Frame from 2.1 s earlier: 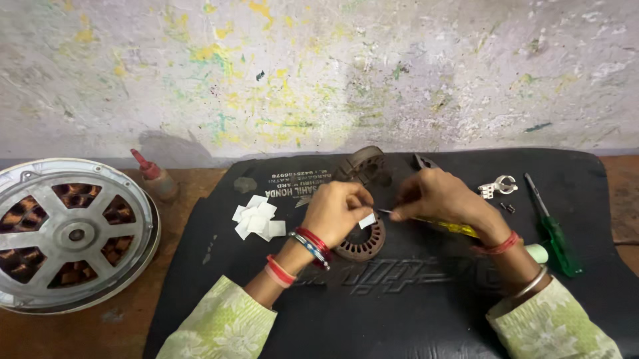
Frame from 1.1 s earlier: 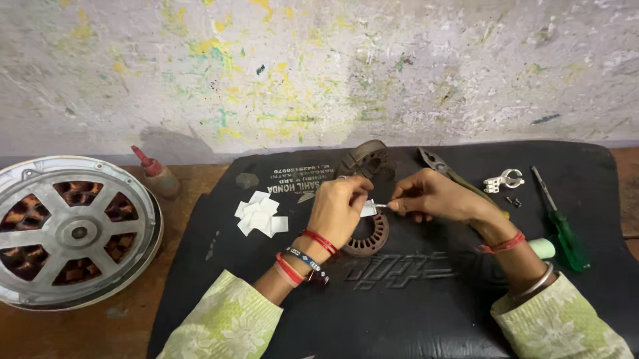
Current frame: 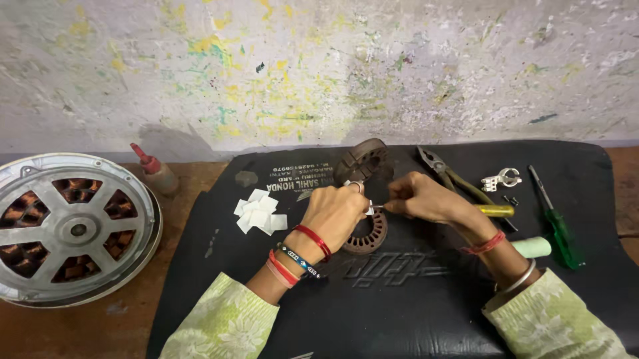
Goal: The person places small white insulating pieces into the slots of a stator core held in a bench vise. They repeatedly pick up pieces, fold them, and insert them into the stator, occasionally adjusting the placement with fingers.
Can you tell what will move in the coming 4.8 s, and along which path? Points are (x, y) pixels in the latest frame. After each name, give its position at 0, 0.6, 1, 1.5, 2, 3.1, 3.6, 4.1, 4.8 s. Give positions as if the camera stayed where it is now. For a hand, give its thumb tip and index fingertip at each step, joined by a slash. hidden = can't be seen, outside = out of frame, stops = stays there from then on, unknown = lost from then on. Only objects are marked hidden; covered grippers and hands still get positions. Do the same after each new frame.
left hand: (364, 213)/(361, 211) (362, 216)/(362, 212) (361, 218)/(363, 213) (362, 217)/(364, 213) (362, 216)/(365, 211) (364, 213)/(372, 187) (359, 209)/(368, 202) (370, 200)/(368, 199) (376, 207)/(376, 192)
right hand: (387, 208)/(403, 210) (389, 219)/(402, 224) (386, 209)/(397, 215) (383, 204)/(397, 206) (386, 206)/(397, 210) (386, 212)/(397, 220) (387, 215)/(397, 224) (395, 219)/(406, 215) (384, 201)/(383, 197)

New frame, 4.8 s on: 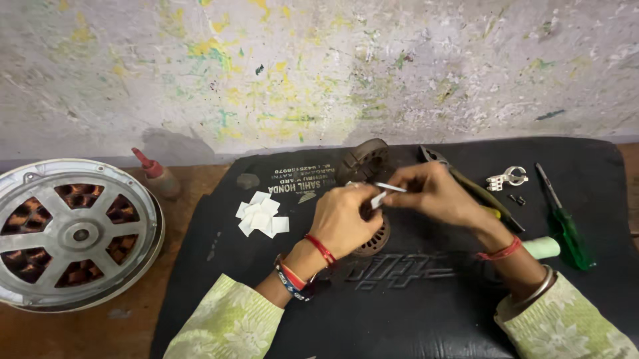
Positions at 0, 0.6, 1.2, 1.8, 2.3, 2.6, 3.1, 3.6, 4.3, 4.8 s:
small white insulating paper piece: (377, 200) (384, 192) (371, 204) (373, 210) (374, 209) (373, 210) (372, 209) (374, 212) (373, 213) (377, 202)
left hand: (380, 209)/(381, 194) (382, 203)/(380, 199) (371, 214)/(371, 201) (364, 220)/(365, 214) (366, 219)/(365, 214) (364, 218)/(371, 210) (362, 218)/(367, 211) (365, 218)/(364, 214) (363, 218)/(362, 214) (373, 201)/(374, 196)
right hand: (389, 203)/(388, 199) (388, 194)/(389, 194) (399, 174)/(399, 176) (386, 205)/(395, 207) (392, 221)/(405, 223) (395, 216)/(402, 220) (390, 200)/(396, 203) (394, 207)/(400, 209) (392, 203)/(404, 200) (394, 191)/(409, 185)

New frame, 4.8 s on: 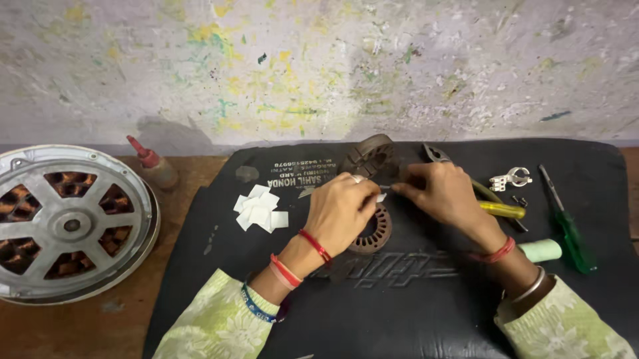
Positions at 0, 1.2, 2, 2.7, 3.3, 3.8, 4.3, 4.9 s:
small white insulating paper piece: (380, 197) (382, 184) (383, 183) (379, 178) (380, 180) (382, 179) (386, 181) (382, 177)
left hand: (376, 197)/(377, 192) (379, 194)/(382, 181) (376, 192)/(378, 182) (374, 187)/(373, 180) (373, 184)/(362, 172) (376, 186)/(376, 170) (379, 187)/(380, 181) (375, 185)/(374, 177)
right hand: (397, 187)/(412, 182) (383, 199)/(388, 173) (382, 198)/(386, 171) (384, 193)/(384, 169) (387, 187)/(388, 180) (389, 185)/(391, 177) (389, 187)/(390, 179) (387, 187)/(387, 164)

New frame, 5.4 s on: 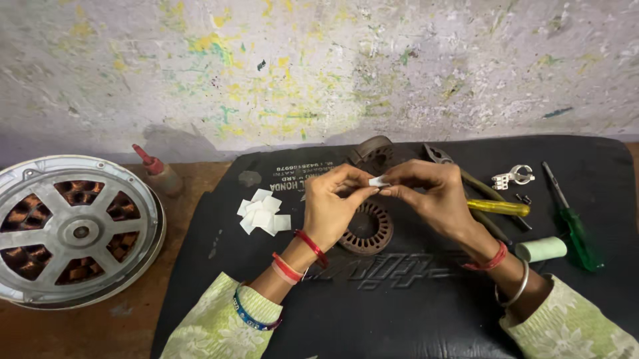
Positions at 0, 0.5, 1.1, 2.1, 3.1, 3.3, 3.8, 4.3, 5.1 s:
left hand: (374, 189)/(370, 181) (376, 188)/(369, 185) (373, 187)/(369, 184) (374, 187)/(365, 180) (370, 188)/(362, 191) (371, 189)/(362, 191) (369, 187)/(362, 188) (367, 187)/(362, 189) (358, 191)/(358, 182)
right hand: (386, 190)/(386, 179) (386, 188)/(387, 170) (387, 188)/(389, 181) (387, 190)/(388, 184) (382, 193)/(380, 184) (382, 192)/(380, 184) (384, 193)/(387, 181) (380, 192)/(379, 180) (396, 177)/(394, 168)

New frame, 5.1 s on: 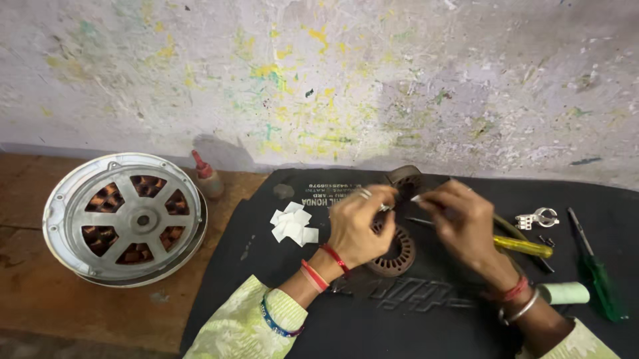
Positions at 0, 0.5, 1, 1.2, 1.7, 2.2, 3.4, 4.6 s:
small white insulating paper piece: (415, 199) (412, 197) (403, 206) (401, 208) (404, 211) (400, 208) stops
left hand: (390, 210)/(390, 202) (374, 179)/(367, 159) (392, 196)/(385, 172) (393, 197)/(385, 173) (395, 198)/(384, 171) (394, 199)/(379, 169) (387, 212)/(370, 172) (382, 217)/(381, 176)
right hand: (425, 202)/(423, 193) (421, 202)/(420, 195) (413, 213)/(410, 204) (411, 215)/(408, 205) (411, 216)/(410, 206) (409, 216)/(407, 206) stops

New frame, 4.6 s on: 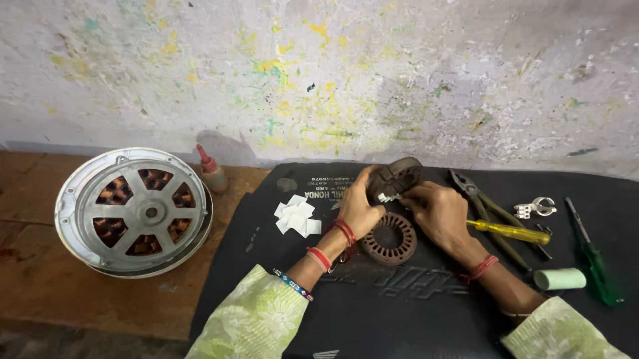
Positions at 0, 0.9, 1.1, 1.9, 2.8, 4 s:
left hand: (381, 205)/(380, 166) (385, 201)/(380, 169) (385, 200)/(380, 170) (387, 198)/(381, 173) (387, 198)/(382, 175) (374, 185)/(328, 142)

